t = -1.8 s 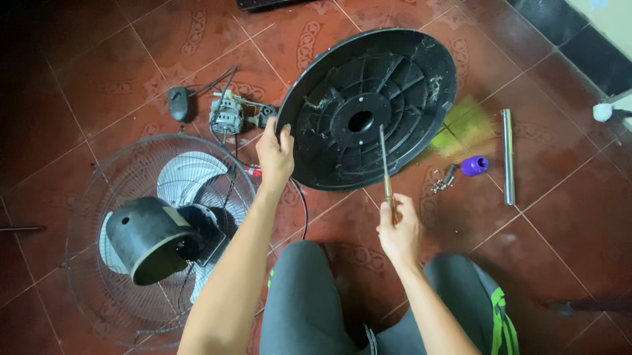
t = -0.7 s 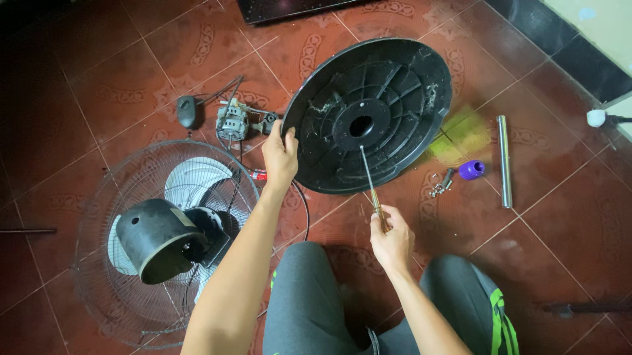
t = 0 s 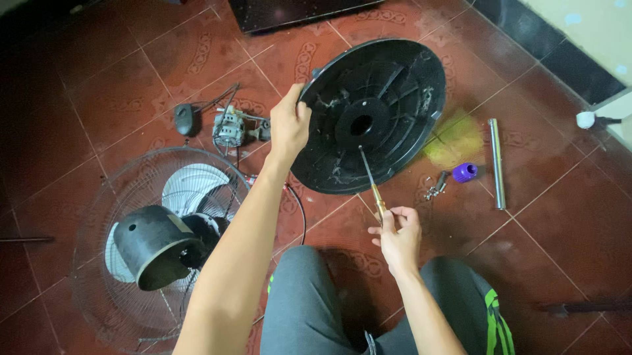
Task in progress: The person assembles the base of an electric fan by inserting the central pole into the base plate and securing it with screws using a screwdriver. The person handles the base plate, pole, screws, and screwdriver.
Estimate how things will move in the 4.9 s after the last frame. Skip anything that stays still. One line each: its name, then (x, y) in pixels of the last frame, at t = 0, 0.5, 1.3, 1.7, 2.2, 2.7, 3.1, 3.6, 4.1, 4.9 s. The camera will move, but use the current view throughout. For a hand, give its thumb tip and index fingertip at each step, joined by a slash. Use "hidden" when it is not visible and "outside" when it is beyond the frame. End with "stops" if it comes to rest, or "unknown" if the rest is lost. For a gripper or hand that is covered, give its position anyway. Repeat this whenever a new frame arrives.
round black fan base: (366, 115) (368, 117) (368, 116) (366, 114) (366, 115) (366, 115) (369, 113) (375, 117) (379, 122) (374, 126)
amber-handled screwdriver: (375, 189) (379, 190) (384, 188) (386, 189) (387, 187) (389, 185) (395, 183) (396, 184) (397, 186) (389, 204)
left hand: (302, 104)/(306, 85) (301, 106)/(305, 89) (300, 107)/(305, 89) (297, 108)/(302, 89) (296, 109)/(302, 91) (295, 111)/(300, 93) (300, 107)/(306, 90) (312, 108)/(318, 91) (316, 110)/(324, 94) (297, 112)/(302, 94)
right hand: (385, 213)/(390, 211) (388, 212)/(392, 211) (399, 215)/(396, 216) (397, 214)/(407, 214) (410, 209)/(406, 219) (419, 205)/(403, 213) (407, 207)/(412, 198) (414, 199)/(407, 203) (408, 201)/(403, 199) (389, 230)/(395, 223)

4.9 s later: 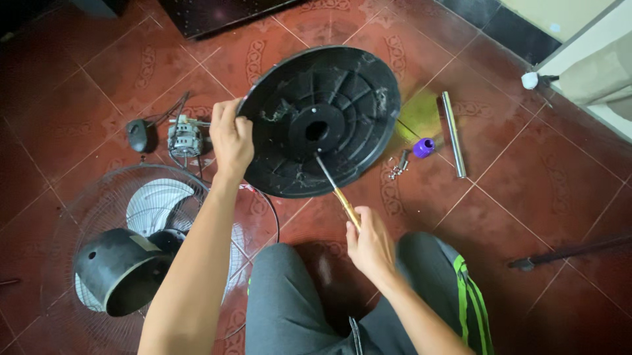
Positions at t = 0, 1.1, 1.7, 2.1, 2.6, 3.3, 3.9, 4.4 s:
round black fan base: (319, 121) (309, 107) (307, 107) (299, 106) (300, 108) (297, 106) stops
amber-handled screwdriver: (340, 195) (360, 199) stops
small silver screw: (319, 150) (316, 136) (316, 136) (314, 133) (316, 134) (311, 134) stops
left hand: (240, 117)/(242, 99) (238, 112)/(238, 90) (232, 120)/(231, 99) (222, 125)/(226, 106) (223, 125)/(223, 103) stops
right hand: (350, 221)/(357, 213) (351, 223)/(366, 216) (404, 167)/(404, 166) (409, 156)/(409, 154) (403, 159)/(404, 158) (325, 119)/(330, 117) stops

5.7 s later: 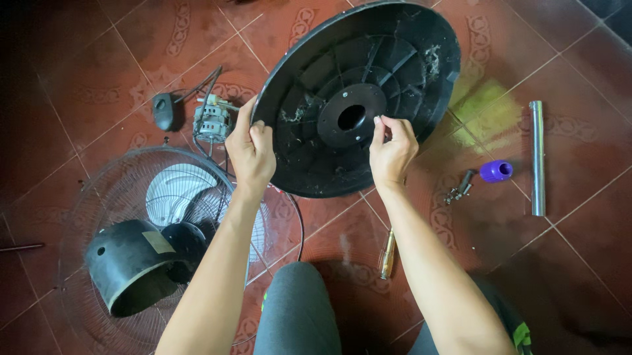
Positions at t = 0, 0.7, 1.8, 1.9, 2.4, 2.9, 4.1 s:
round black fan base: (355, 101) (349, 98) (368, 110) (368, 113) (365, 112) stops
amber-handled screwdriver: (391, 237) (390, 223) (416, 197) (416, 196) (415, 197) (414, 197) (419, 187)
small silver screw: (357, 138) (353, 137) (370, 145) (370, 146) (368, 145) stops
small silver screw: (378, 117) (374, 114) (393, 124) (392, 124) (390, 125) (389, 126) (386, 122)
left hand: (260, 125)/(258, 97) (252, 123)/(250, 98) (330, 59)/(337, 14) (330, 60)/(336, 15) (327, 62)/(331, 17) (326, 62)/(331, 17) (325, 47)/(331, 25)
right hand: (378, 118)/(381, 117) (375, 225)/(405, 219) (414, 223)/(422, 207) (414, 222)/(422, 206) (414, 224)/(423, 206) (414, 222)/(423, 206) (453, 209)/(440, 208)

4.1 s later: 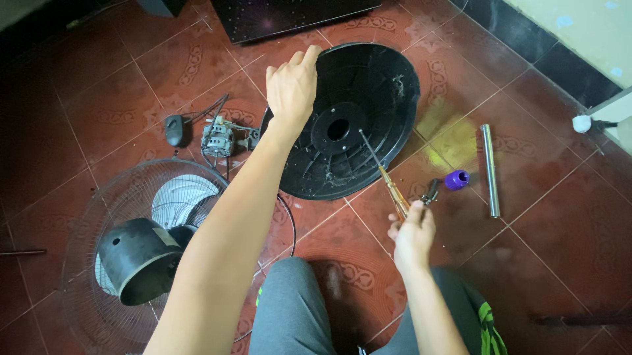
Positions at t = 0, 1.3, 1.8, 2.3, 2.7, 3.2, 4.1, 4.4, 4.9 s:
round black fan base: (342, 121) (346, 119) (345, 119) (345, 120) (347, 126) (349, 123) (348, 122) (350, 120) (359, 121)
amber-handled screwdriver: (387, 178) (398, 178) (400, 171) (399, 171) (395, 177) (395, 174) (390, 175) (387, 178) (395, 211)
small silver screw: (344, 148) (347, 144) (346, 144) (347, 144) (348, 150) (348, 146) (347, 146) (350, 147) (359, 150)
small silver screw: (360, 131) (364, 128) (364, 126) (364, 126) (365, 133) (367, 129) (364, 130) (368, 130) (377, 134)
left hand: (310, 67)/(314, 51) (316, 68)/(322, 54) (314, 68)/(321, 56) (318, 66)/(322, 56) (320, 67)/(323, 58) (322, 67)/(325, 59) (325, 70)/(329, 60) (324, 64)/(326, 57) (312, 85)/(304, 46)
right hand: (418, 201)/(408, 203) (413, 200)/(414, 198) (417, 194)/(422, 194) (418, 187)/(406, 193) (407, 191)/(404, 195) (403, 191)/(402, 182) (399, 188)/(393, 183) (397, 195)/(394, 188) (386, 232)/(397, 226)

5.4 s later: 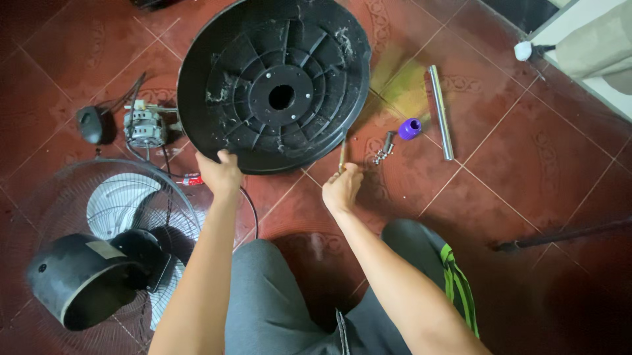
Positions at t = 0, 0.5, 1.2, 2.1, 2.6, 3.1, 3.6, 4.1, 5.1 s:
round black fan base: (275, 85) (276, 84) (277, 86) (273, 77) (276, 74) (274, 72) (273, 72) (267, 78) (271, 87)
amber-handled screwdriver: (343, 158) (335, 161) (335, 161) (335, 161) (335, 161) (335, 161) (335, 161) (336, 163) (289, 155)
small silver screw: (293, 116) (294, 113) (292, 114) hidden hidden hidden hidden (272, 113) (276, 118)
small silver screw: (308, 96) (309, 92) (307, 93) (290, 91) (292, 88) (291, 87) (291, 85) (285, 91) (289, 97)
small silver screw: hidden hidden (389, 136) (247, 99) (247, 95) (247, 94) (248, 90) (240, 98) (239, 105)
left hand: (224, 150)/(207, 143) (219, 149)/(212, 139) (218, 144)/(207, 137) (192, 116)/(194, 101) (197, 118)/(201, 104) (199, 117)/(200, 102) (202, 118)/(202, 103) (194, 95)/(172, 63) (203, 53)/(201, 31)
right hand: (337, 177)/(345, 167) (378, 149)/(378, 150) (384, 133)/(387, 134) (249, 103)/(250, 97) (247, 96)/(251, 95) (246, 96)/(249, 95) (246, 89)/(254, 94) (318, 190)/(340, 183) (294, 185)/(296, 167)

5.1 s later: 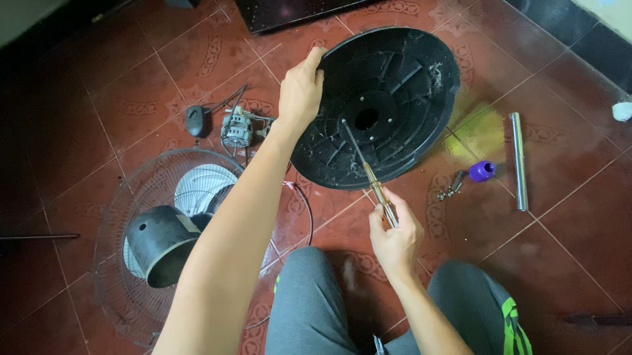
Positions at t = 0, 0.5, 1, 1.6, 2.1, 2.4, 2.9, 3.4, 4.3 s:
right hand: (379, 206)/(384, 189) (379, 205)/(385, 188) (384, 204)/(387, 191) (385, 196)/(395, 188) (388, 195)/(402, 187) (389, 195)/(406, 188) (393, 193)/(398, 200) (391, 187)/(386, 194) (367, 184)/(368, 170)

